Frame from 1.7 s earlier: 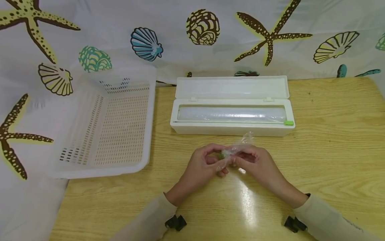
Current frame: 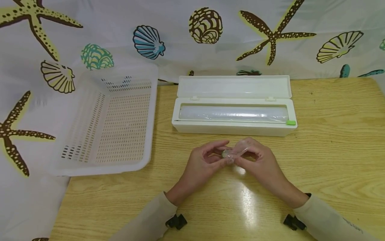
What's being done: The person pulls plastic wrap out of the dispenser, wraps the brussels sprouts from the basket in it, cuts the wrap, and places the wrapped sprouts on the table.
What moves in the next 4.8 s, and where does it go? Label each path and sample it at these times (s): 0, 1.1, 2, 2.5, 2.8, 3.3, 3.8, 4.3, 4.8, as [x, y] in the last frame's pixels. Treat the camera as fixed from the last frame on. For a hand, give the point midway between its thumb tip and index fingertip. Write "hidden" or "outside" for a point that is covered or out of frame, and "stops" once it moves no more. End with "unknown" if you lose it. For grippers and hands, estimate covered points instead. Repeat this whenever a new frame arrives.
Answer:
right hand: [217, 154] [217, 152] [220, 150] [220, 151] [219, 153] [216, 153] [219, 156] [220, 159] [218, 163]

